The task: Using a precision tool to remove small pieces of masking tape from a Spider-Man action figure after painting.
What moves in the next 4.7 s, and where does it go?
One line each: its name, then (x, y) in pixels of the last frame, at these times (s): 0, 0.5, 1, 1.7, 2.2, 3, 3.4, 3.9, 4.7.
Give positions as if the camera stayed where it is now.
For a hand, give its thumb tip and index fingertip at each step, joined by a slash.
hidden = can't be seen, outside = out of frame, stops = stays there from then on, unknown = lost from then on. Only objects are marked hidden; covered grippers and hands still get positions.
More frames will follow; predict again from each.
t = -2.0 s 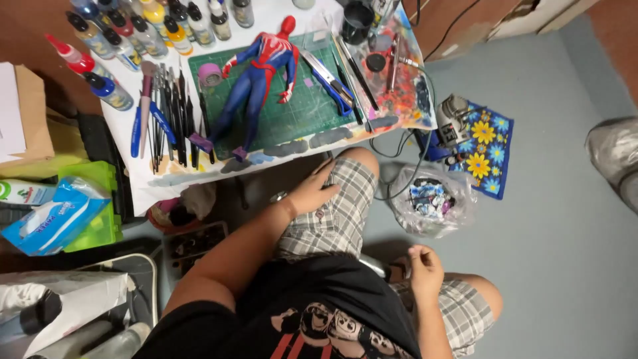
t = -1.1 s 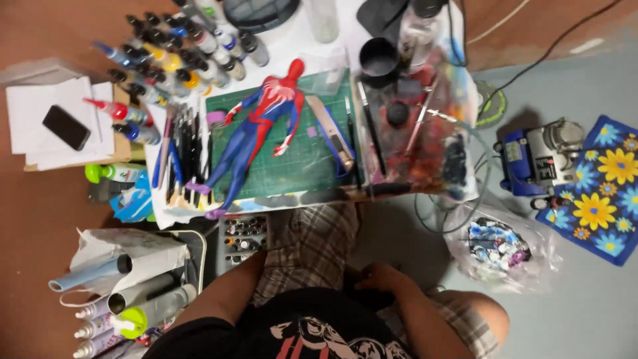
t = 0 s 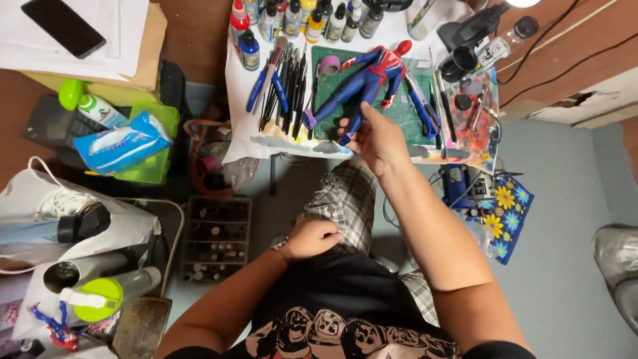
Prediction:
red and blue Spider-Man action figure: (376, 74) (386, 70) (474, 135) (454, 134) (450, 108) (451, 107) (473, 139) (488, 153) (495, 174)
left hand: (342, 238)/(333, 239) (343, 234)/(332, 237) (392, 215)/(407, 189) (490, 192)/(502, 165) (470, 168)/(478, 151) (466, 159)/(465, 154) (483, 192)/(486, 178) (467, 206)/(470, 211) (499, 222)/(493, 213)
right hand: (363, 103)/(358, 113) (371, 104)/(363, 110) (434, 188)/(442, 176) (462, 202)/(486, 193) (495, 241)/(507, 226) (544, 211)/(546, 188) (493, 192)/(487, 177) (479, 203)/(457, 209) (507, 232)/(516, 232)

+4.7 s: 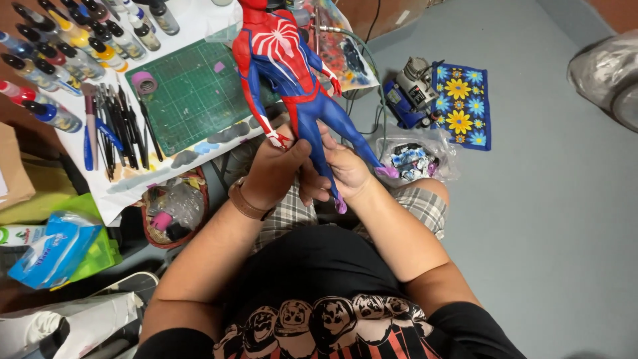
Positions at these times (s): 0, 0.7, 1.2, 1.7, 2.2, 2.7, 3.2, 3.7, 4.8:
red and blue Spider-Man action figure: (301, 97) (282, 115) (292, 137) (245, 53) (268, 62) (272, 65) (269, 66) (259, 67) (225, 63)
small blue-painted piece of purple masking tape: hidden hidden hidden (358, 118) (357, 113) (349, 125) (353, 127) (360, 127) (361, 132)
left hand: (313, 143)/(320, 135) (307, 152)/(309, 146) (312, 170)/(299, 170) (240, 87)/(273, 86) (255, 90)/(284, 94) (253, 91)/(286, 95) (254, 93)/(284, 96) (249, 94)/(280, 95) (234, 95)/(260, 90)
right hand: (320, 149)/(314, 146) (370, 127)/(369, 122) (355, 138)/(358, 129) (395, 133)/(392, 126) (391, 112)/(386, 105) (374, 122)/(360, 110) (367, 126)/(363, 122) (371, 118)/(370, 126) (369, 131)/(367, 138)

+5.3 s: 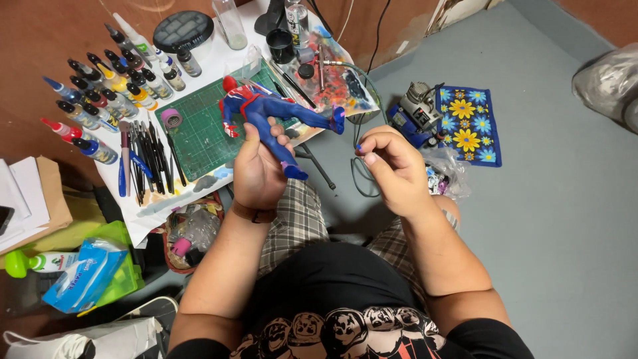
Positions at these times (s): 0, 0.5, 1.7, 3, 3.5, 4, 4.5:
red and blue Spider-Man action figure: (252, 103) (260, 108) (193, 136) (238, 152) (246, 140) (236, 110) (240, 84)
small blue-painted piece of purple masking tape: (359, 151) (359, 138) (350, 111) (349, 107) hidden hidden hidden
left hand: (245, 123)/(272, 120) (245, 125)/(272, 123) (214, 172)/(231, 150) (258, 163)/(281, 154) (259, 156)/(274, 149) (250, 138)/(272, 129) (257, 115)/(274, 106)
right hand: (367, 152)/(363, 152) (366, 148)/(362, 143) (352, 111)/(350, 114) (353, 112)/(351, 110) (356, 106)/(357, 112) (372, 111)/(369, 116) (398, 115)/(396, 114)

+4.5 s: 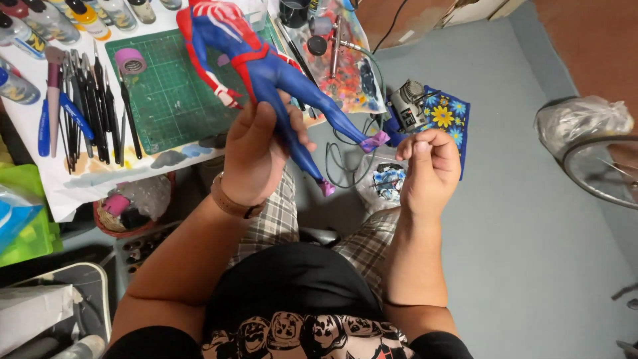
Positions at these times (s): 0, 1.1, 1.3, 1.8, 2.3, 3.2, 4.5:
red and blue Spider-Man action figure: (251, 58) (246, 91) (153, 133) outside outside outside (249, 102)
black precision tweezers: hidden hidden hidden hidden hidden (269, 67) (367, 184)
left hand: (267, 104)/(288, 97) (279, 153)/(287, 153) (198, 178)/(201, 153) (29, 303)/(86, 292) outside/(1, 247) (40, 173)/(55, 161) (267, 170)/(253, 173)
right hand: (421, 139)/(420, 138) (383, 153)/(381, 155) (356, 137)/(349, 137) (219, 110)/(215, 107) (125, 159)/(114, 162) (300, 48)/(304, 45) (369, 186)/(381, 178)

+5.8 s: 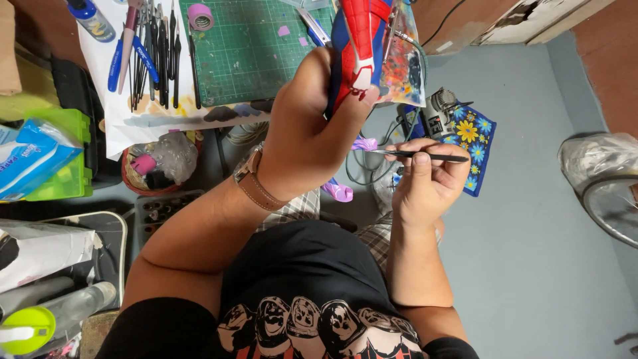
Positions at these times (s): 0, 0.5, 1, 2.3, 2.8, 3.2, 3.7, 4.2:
red and blue Spider-Man action figure: (361, 20) (342, 16) outside (337, 60) (333, 64) (334, 63) (338, 70) (339, 83)
black precision tweezers: (419, 155) (440, 157) (448, 163) (488, 194) (465, 178) (460, 174) (445, 161) (455, 159)
left hand: (366, 88)/(349, 95) (344, 47)/(341, 69) (316, 12)/(335, 43) (332, 76)/(351, 98) (321, 77)/(343, 94) (319, 77)/(343, 93) (323, 83)/(347, 99) (326, 95)/(349, 109)
right hand: (421, 154)/(432, 153) (447, 162)/(458, 158) (458, 172)/(473, 165) (480, 219)/(502, 220) (455, 199)/(466, 200) (450, 196)/(462, 197) (426, 190)/(432, 193) (433, 190)/(440, 189)

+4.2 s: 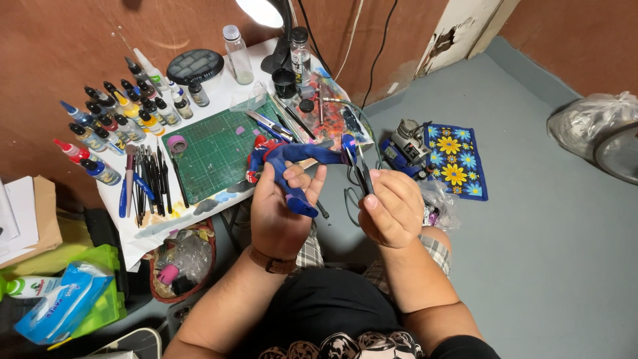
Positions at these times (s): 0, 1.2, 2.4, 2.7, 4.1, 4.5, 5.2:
red and blue Spider-Man action figure: (273, 153) (217, 171) (222, 153) (235, 147) (237, 146) (185, 148) (205, 148)
black precision tweezers: (362, 175) (377, 172) (381, 170) (385, 172) (389, 170) (352, 158) hidden
left hand: (268, 164)/(287, 168) (258, 192)/(266, 176) (250, 178)/(269, 171) (248, 171)/(270, 163) (247, 172)/(270, 165) (202, 172)/(225, 162) (211, 165)/(230, 163)
right hand: (358, 203)/(361, 201) (355, 161)/(363, 157) (366, 156)/(363, 159) (367, 159)/(366, 161) (373, 159)/(371, 163) (341, 152)/(340, 152) (338, 148)/(340, 144)

